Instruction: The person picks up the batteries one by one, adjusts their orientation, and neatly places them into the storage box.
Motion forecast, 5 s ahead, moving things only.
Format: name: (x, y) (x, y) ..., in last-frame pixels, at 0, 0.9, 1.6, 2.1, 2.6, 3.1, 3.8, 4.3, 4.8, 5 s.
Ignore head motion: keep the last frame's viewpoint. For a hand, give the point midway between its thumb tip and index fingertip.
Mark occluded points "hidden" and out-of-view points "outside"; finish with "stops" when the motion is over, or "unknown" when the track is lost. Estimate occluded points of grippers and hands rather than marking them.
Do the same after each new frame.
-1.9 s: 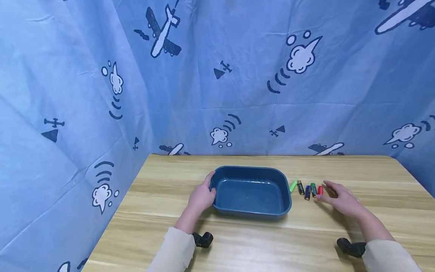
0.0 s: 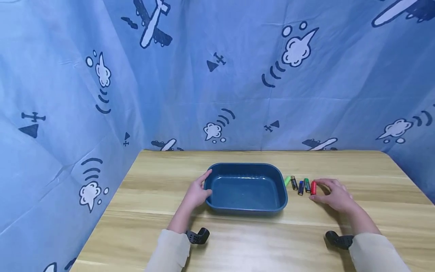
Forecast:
red battery: (313, 187) (313, 187) (315, 186) (317, 182) (317, 177) (310, 173) (302, 168) (293, 167) (281, 166) (276, 165)
right hand: (319, 188) (319, 187) (320, 187) (323, 182) (321, 177) (313, 173) (306, 168) (297, 166) (286, 166) (281, 165)

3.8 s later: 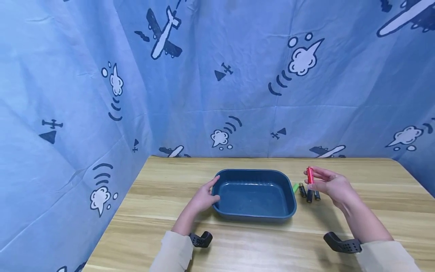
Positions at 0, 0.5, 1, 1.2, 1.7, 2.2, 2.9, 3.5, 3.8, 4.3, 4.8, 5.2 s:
red battery: (310, 175) (301, 174) (289, 173) (283, 172) (278, 171) (276, 171) (269, 173) (260, 170) (259, 169) (254, 170) (250, 172) (245, 170)
right hand: (314, 176) (305, 173) (294, 173) (288, 172) (284, 171) (282, 171) (275, 172) (266, 169) (264, 169) (260, 171) (256, 172) (251, 170)

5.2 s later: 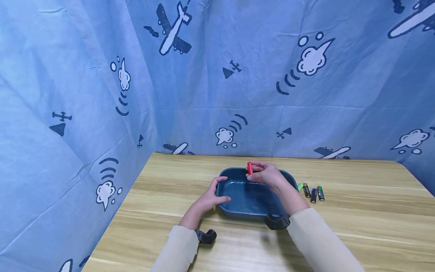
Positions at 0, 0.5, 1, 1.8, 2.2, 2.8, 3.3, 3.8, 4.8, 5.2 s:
red battery: (250, 168) (247, 170) (241, 171) (230, 184) (229, 190) stops
right hand: (256, 169) (252, 170) (247, 173) (236, 186) (235, 191) (234, 192) (233, 191) (234, 190) (237, 174) (293, 155)

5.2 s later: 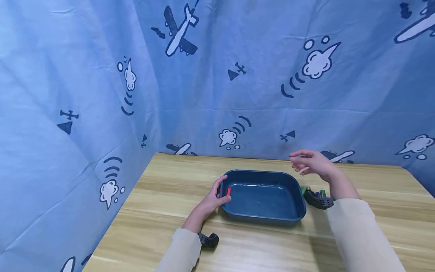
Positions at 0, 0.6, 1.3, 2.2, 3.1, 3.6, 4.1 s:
green and black battery: (323, 194) (323, 194) (323, 194) (326, 195) (332, 186) hidden hidden
right hand: (297, 158) (327, 182) (328, 192) (330, 197) (333, 188) unknown

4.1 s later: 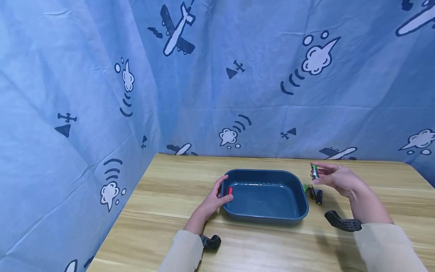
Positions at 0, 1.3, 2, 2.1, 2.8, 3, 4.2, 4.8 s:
green and black battery: hidden (288, 167) (277, 168) (275, 168) (267, 169) (266, 169) (249, 176) (242, 175)

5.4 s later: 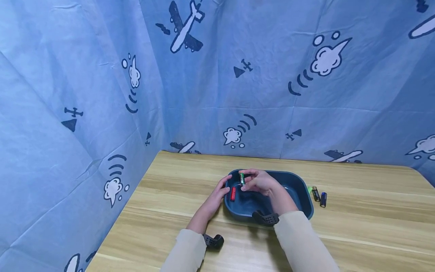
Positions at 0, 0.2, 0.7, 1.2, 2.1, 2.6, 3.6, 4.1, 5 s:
green and black battery: (243, 180) (242, 181) (242, 184) (239, 190) (237, 193) stops
right hand: (248, 181) (247, 181) (247, 184) (245, 190) (242, 194) (241, 194) (243, 193) (297, 164) (332, 191)

